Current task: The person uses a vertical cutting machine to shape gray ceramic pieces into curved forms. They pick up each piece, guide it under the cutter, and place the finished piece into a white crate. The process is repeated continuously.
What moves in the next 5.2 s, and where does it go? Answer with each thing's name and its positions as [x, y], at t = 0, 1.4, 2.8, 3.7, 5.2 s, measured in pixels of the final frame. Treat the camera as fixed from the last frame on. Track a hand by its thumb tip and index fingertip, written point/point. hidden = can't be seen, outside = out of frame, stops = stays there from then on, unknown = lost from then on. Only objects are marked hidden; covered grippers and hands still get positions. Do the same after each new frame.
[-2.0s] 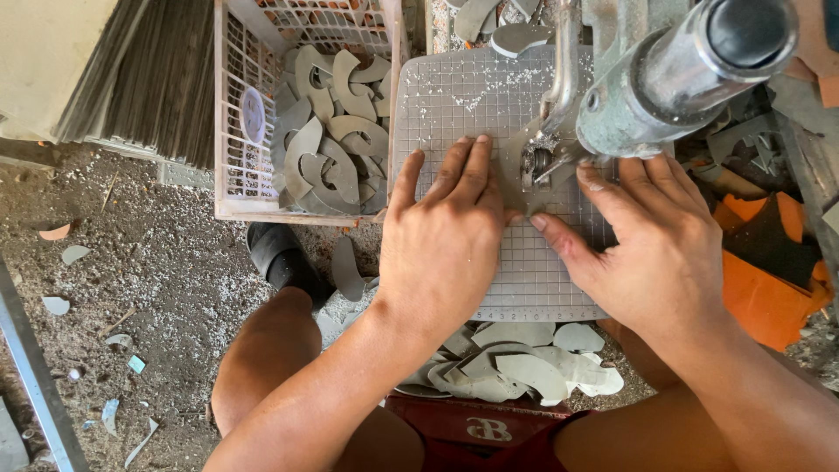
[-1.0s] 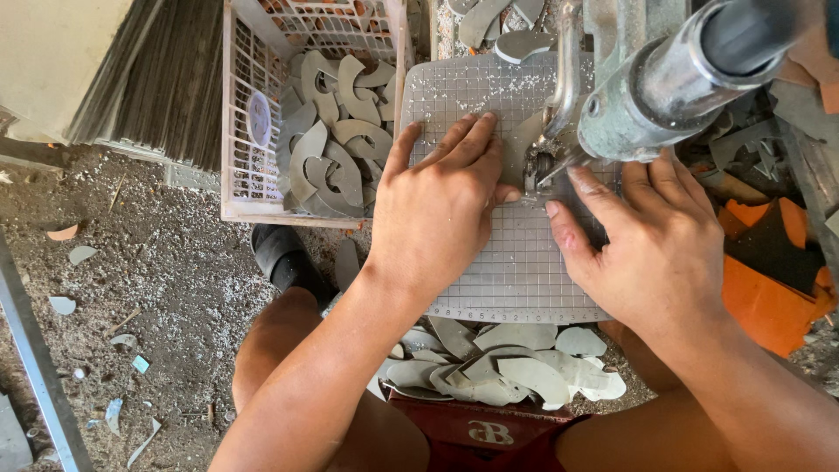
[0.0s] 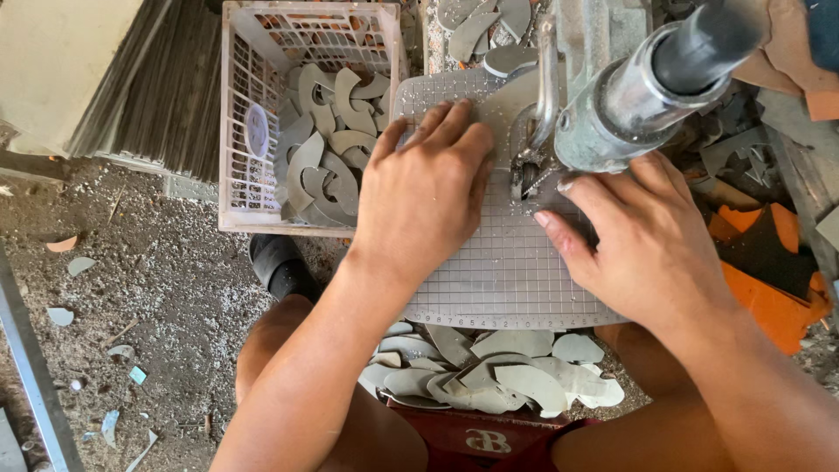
gray curved piece: [509, 102] [291, 146] stops
gray curved piece: hidden hidden [703, 252] [549, 214] [537, 212]
left hand: [476, 162]/[474, 145] [265, 206]/[222, 170] [331, 260]/[315, 216] [509, 270]/[495, 250] [487, 243]/[477, 231]

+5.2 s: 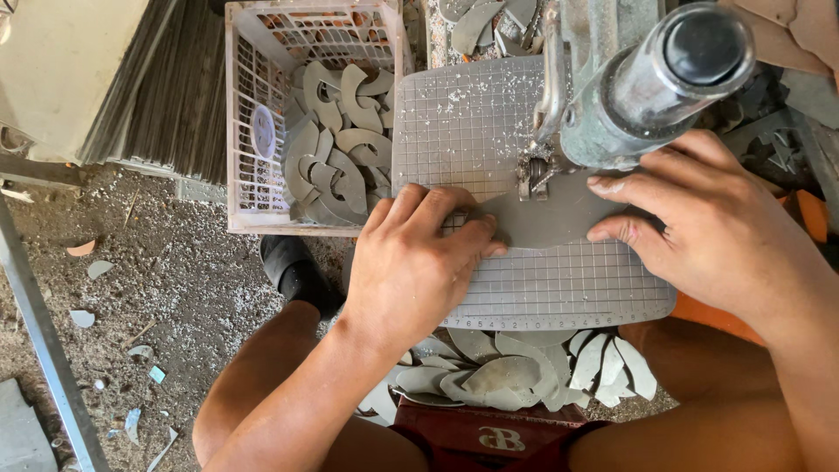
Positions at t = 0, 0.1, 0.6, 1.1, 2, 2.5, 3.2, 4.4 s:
left hand: [494, 247]/[484, 234] [491, 243]/[480, 229] [479, 220]/[451, 198] [478, 196]/[441, 168] [525, 287]/[490, 229] [553, 290]/[499, 211] [539, 253]/[495, 177] [507, 218]/[505, 138]
right hand: [617, 233]/[606, 184] [613, 238]/[608, 186] [584, 253]/[603, 201] [569, 251]/[599, 213] [623, 266]/[606, 224] [622, 274]/[603, 238] [574, 291]/[584, 245] [524, 275]/[552, 235]

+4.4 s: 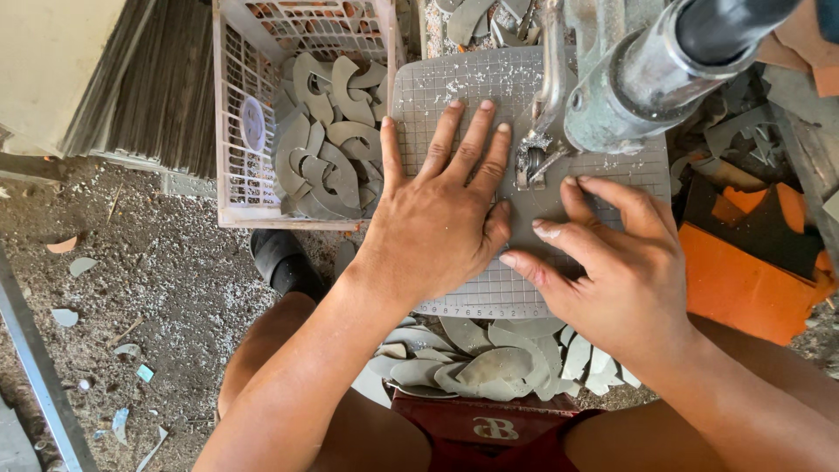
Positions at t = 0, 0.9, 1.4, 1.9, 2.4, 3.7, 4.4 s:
gray curved piece: [535, 197] [529, 178] [523, 174] [523, 164] [519, 151] [513, 128] [513, 83]
left hand: [500, 207]/[498, 126] [496, 175]/[502, 114] [538, 239]/[490, 223] [523, 227]/[482, 196] [511, 208]/[485, 172] [510, 179]/[490, 143] [480, 130]/[509, 102]
right hand: [517, 263]/[544, 223] [512, 248]/[550, 201] [571, 234]/[575, 171] [560, 234]/[576, 165] [551, 235]/[570, 163] [548, 232]/[557, 169] [554, 207]/[559, 164]

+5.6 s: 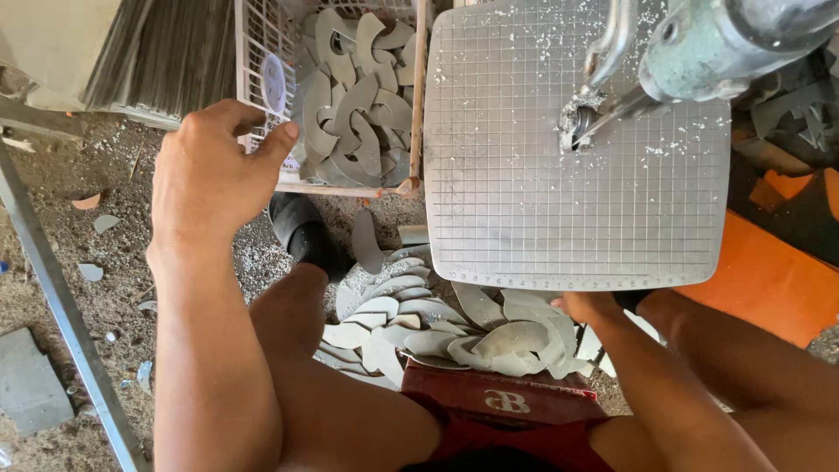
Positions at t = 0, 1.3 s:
left hand: [292, 128]/[260, 116] [548, 242]/[540, 222]
right hand: [558, 301]/[561, 279] [671, 192]/[654, 135]

